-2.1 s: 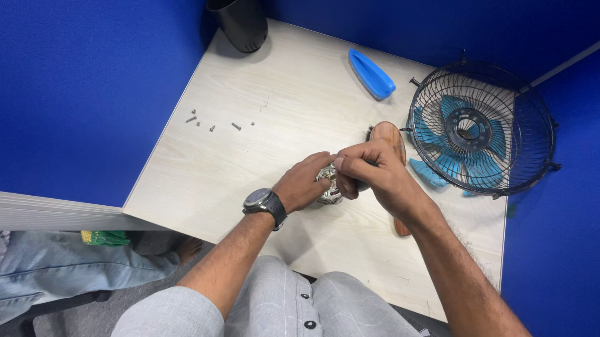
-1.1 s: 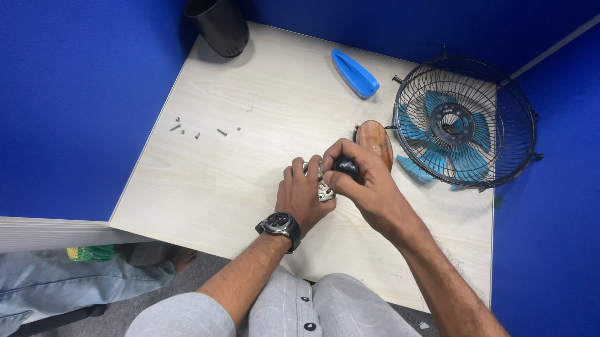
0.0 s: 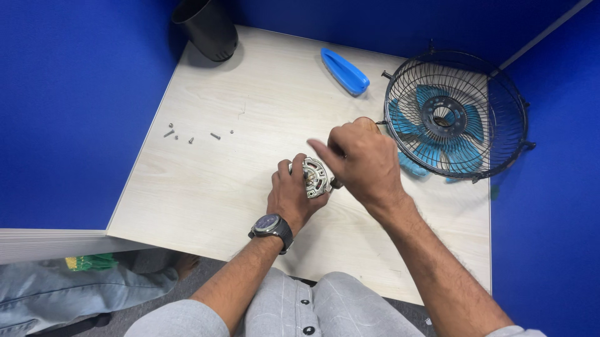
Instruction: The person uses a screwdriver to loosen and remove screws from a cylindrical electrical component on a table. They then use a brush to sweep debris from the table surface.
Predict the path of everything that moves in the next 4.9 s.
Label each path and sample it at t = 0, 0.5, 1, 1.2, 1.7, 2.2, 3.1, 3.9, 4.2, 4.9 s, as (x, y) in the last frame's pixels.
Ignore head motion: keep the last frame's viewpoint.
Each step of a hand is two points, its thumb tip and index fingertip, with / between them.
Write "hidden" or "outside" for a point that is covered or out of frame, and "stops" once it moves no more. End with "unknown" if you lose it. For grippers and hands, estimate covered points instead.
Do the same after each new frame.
round silver fan motor: (314, 178) (314, 178) (303, 170) (302, 167) (302, 165) (302, 165) (303, 167) (308, 170) (313, 173) (310, 175)
black-handled screwdriver: (337, 183) (345, 176) (362, 174) (375, 165) (363, 160) (348, 167) (346, 163) (356, 172) (349, 181) (344, 189)
left hand: (327, 198)/(303, 156) (328, 207)/(304, 156) (314, 196)/(293, 149) (313, 195)/(292, 147) (313, 194)/(292, 143) (310, 195)/(294, 144) (311, 196)/(294, 145) (310, 198)/(300, 149) (307, 199)/(310, 150) (301, 200)/(308, 151)
right hand: (310, 147)/(337, 156) (350, 183)/(346, 164) (348, 184)/(362, 171) (364, 168)/(383, 151) (345, 165)/(364, 147) (334, 178)/(345, 157) (349, 164)/(346, 153) (350, 156)/(371, 159) (350, 184)/(372, 175) (342, 201)/(355, 194)

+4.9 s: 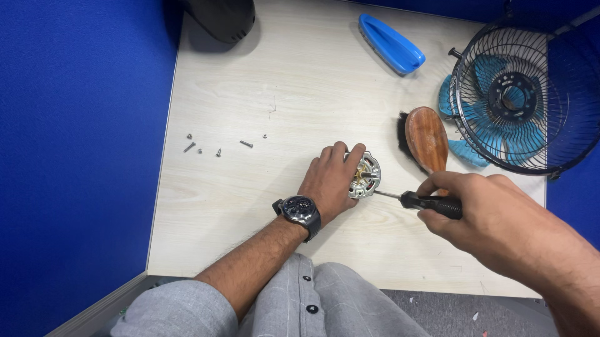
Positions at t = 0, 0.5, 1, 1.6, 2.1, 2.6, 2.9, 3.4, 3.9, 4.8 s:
black-handled screwdriver: (422, 202) (434, 200) (423, 196) (437, 201) (413, 192) (417, 186) (423, 186) (427, 181) (433, 185) (426, 184)
left hand: (354, 203)/(361, 148) (360, 205)/(361, 147) (363, 208)/(360, 149) (360, 207)/(363, 149) (365, 204)/(353, 143) (367, 192)/(350, 143) (361, 192)/(353, 144) (356, 192)/(348, 143) (354, 195)/(346, 149) (361, 195)/(358, 150)
right hand: (424, 219)/(433, 206) (437, 215)/(441, 200) (417, 213)/(440, 193) (451, 220)/(443, 199) (420, 184)/(428, 185) (431, 180)/(439, 165) (426, 200)/(428, 183) (452, 191)/(440, 170) (440, 192)/(447, 177) (443, 202)/(451, 182)

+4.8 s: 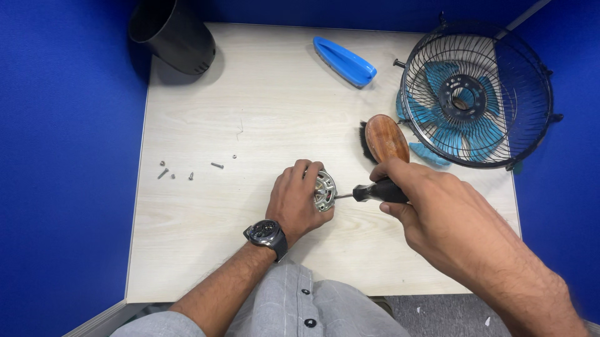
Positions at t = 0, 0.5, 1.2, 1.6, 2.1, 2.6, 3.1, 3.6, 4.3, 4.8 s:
black-handled screwdriver: (371, 192) (369, 192) (368, 190) (375, 196) (368, 198) (378, 206) (374, 199) (373, 202) (371, 207) (373, 212)
right hand: (387, 207)/(394, 188) (382, 206)/(386, 185) (370, 206)/(375, 174) (378, 195)/(392, 176) (361, 180)/(389, 172) (371, 203)/(383, 203) (378, 193)/(401, 165) (382, 187)/(394, 167) (375, 205)/(386, 194) (372, 214)/(384, 209)

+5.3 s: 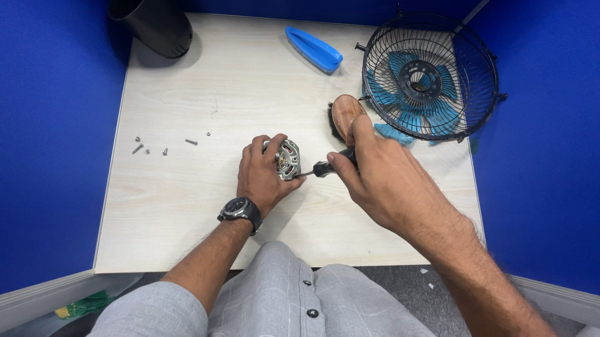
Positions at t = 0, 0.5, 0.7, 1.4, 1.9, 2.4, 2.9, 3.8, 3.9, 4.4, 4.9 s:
black-handled screwdriver: (328, 167) (317, 160) (322, 157) (313, 163) (306, 167) (304, 165) (301, 164) (310, 158) (310, 157) (304, 158) (308, 161)
right hand: (337, 157)/(355, 138) (309, 169)/(323, 156) (299, 151)/(333, 108) (312, 155)/(328, 141) (314, 149)/(334, 159) (299, 171)/(310, 161) (303, 143)/(323, 142) (303, 146)/(336, 139) (304, 148)/(332, 145) (300, 152)/(313, 112) (305, 146)/(338, 150)

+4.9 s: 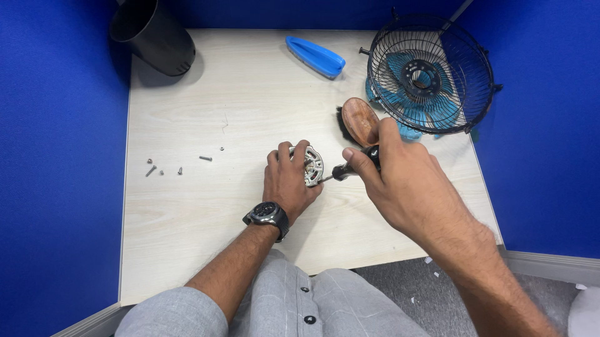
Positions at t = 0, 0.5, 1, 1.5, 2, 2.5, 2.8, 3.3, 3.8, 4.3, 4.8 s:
black-handled screwdriver: (350, 168) (343, 164) (346, 170) (354, 172) (348, 172) (352, 165) (354, 160) (345, 165) (342, 166) (341, 167) (337, 165)
right hand: (348, 152)/(378, 154) (342, 169)/(347, 154) (348, 161)/(360, 154) (356, 156)/(385, 153) (353, 158)/(372, 157) (349, 162)/(359, 147) (356, 145)/(381, 146) (355, 147)/(375, 160) (350, 159)/(364, 164) (342, 161)/(366, 166) (340, 149)/(362, 158)

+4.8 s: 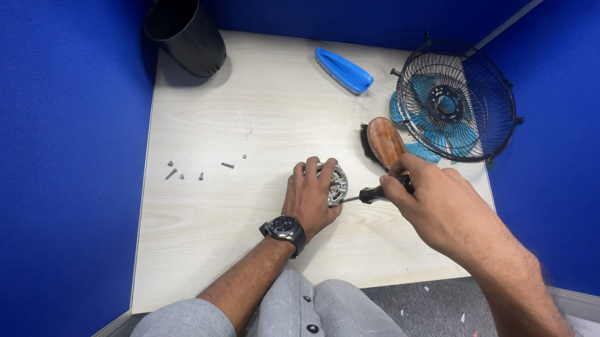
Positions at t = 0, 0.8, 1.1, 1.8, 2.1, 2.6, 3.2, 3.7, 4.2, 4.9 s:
right hand: (383, 178)/(401, 188) (392, 174)/(411, 181) (384, 176)/(410, 191) (380, 197)/(390, 190) (386, 190)/(405, 189) (376, 189)/(389, 189) (377, 189)/(401, 200) (382, 189)/(394, 189) (367, 202)/(376, 182) (377, 185)/(396, 189)

